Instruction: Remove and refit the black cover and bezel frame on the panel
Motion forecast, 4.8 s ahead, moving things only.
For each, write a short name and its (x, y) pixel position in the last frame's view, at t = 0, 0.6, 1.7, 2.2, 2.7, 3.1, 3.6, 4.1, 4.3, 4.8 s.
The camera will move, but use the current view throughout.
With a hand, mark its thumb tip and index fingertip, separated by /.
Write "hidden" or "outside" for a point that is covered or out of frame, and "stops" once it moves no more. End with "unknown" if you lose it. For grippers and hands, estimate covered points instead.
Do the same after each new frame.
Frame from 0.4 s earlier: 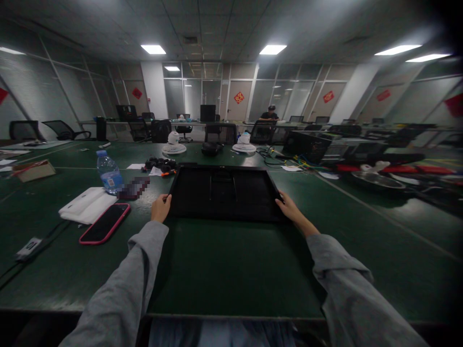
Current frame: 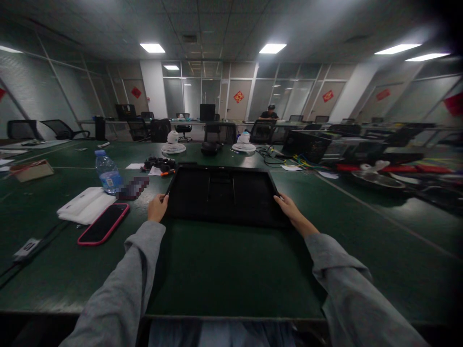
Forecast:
black monitor back cover: (223, 197) (223, 195) hidden (367, 198) stops
black bezel frame: (223, 195) (223, 193) hidden hidden (318, 165) (253, 163) (221, 192) (220, 200) stops
left hand: (167, 196)/(166, 196) (164, 195)/(166, 196) (164, 195)/(166, 195) (163, 195)/(165, 195) (164, 195)/(165, 194) (164, 192)/(159, 187) (168, 198)/(168, 196) (170, 200)/(169, 196) stops

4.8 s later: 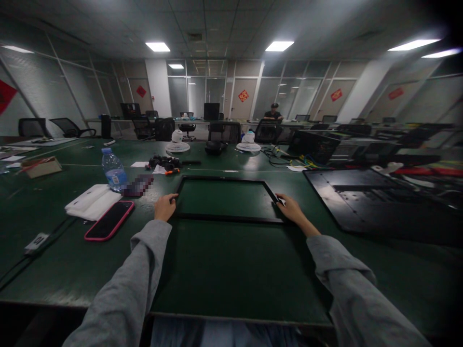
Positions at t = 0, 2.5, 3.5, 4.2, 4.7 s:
black monitor back cover: (383, 202) (275, 182) (227, 191) stops
black bezel frame: (226, 199) (214, 147) (230, 183) (229, 191) (229, 190)
left hand: (174, 200)/(178, 194) (179, 189)/(175, 190) (200, 205)/(192, 201) (203, 220)/(197, 215) (177, 197)/(176, 190)
right hand: (278, 202)/(273, 195) (285, 203)/(309, 195) (286, 191)/(288, 182) (285, 202)/(283, 193) (283, 200)/(283, 193)

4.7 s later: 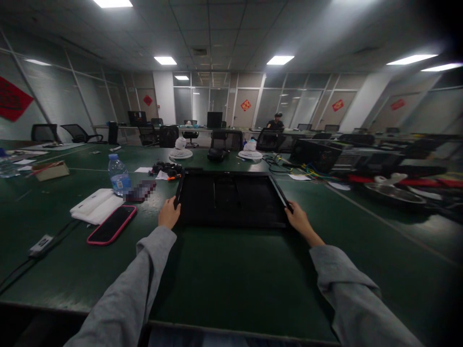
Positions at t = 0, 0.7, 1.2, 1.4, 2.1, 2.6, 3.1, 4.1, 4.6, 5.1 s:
black monitor back cover: (230, 200) (230, 200) (230, 200) (230, 200) (230, 200) (224, 197) (225, 200) (320, 198) (362, 206) (362, 206)
black bezel frame: (230, 198) (226, 196) (226, 196) (226, 197) (225, 195) (224, 196) (225, 199) (321, 197) (360, 202) (314, 176)
left hand: (179, 203)/(178, 196) (175, 200)/(174, 196) (175, 200)/(173, 196) (174, 200)/(173, 196) (175, 199)/(172, 197) (172, 197)/(172, 197) (171, 197)/(170, 196) (167, 196)/(170, 199) stops
right hand: (284, 208)/(284, 202) (280, 206)/(279, 199) (278, 205)/(278, 200) (279, 204)/(278, 199) (277, 203)/(277, 198) (275, 203)/(276, 199) (273, 199)/(270, 196) (346, 212)/(365, 202) (355, 206)/(384, 193) (324, 199)/(344, 184)

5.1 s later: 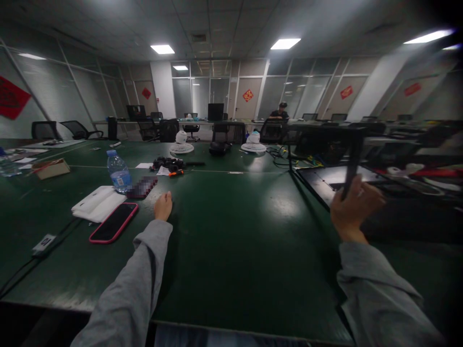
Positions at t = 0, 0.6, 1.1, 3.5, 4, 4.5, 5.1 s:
black monitor back cover: (387, 204) (387, 204) (387, 204) (247, 187) (240, 192) stops
black bezel frame: (326, 169) (240, 184) (232, 200) (237, 179) (240, 188) stops
left hand: (169, 193)/(172, 196) (183, 194)/(176, 187) (179, 201)/(176, 199) (192, 205)/(186, 201) (199, 210)/(192, 204) (200, 215)/(194, 208) (185, 198)/(185, 193)
right hand: (336, 193)/(359, 178) (297, 192)/(305, 182) (286, 205)/(283, 200) (293, 200)/(294, 191) (291, 196)/(288, 195) (292, 203)/(291, 193) (294, 202)/(294, 195)

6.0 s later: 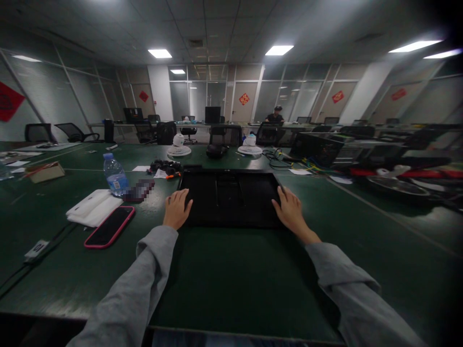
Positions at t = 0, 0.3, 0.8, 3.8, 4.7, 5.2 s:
black bezel frame: (231, 197) (231, 197) (231, 197) (331, 166) (232, 178) (226, 198)
left hand: (190, 201)/(189, 191) (194, 204)/(191, 191) (175, 195)/(176, 194) (176, 200)/(179, 202) (171, 195)/(166, 191) (175, 202)/(173, 202)
right hand: (274, 201)/(277, 188) (263, 205)/(264, 193) (283, 199)/(290, 188) (336, 200)/(362, 185) (283, 197)/(295, 185) (280, 206)/(279, 202)

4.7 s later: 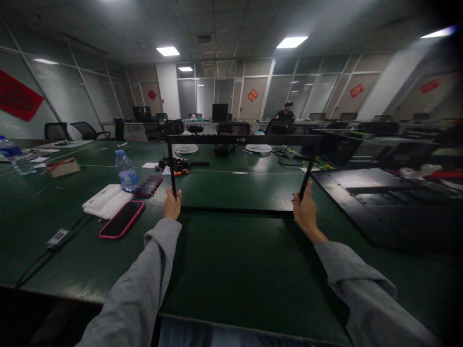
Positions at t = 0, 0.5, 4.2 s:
black bezel frame: (241, 175) (234, 195) (236, 188)
left hand: (180, 191)/(175, 188) (183, 198)/(182, 198) (198, 208)/(193, 204)
right hand: (295, 196)/(308, 183) (291, 205)/(290, 201) unknown

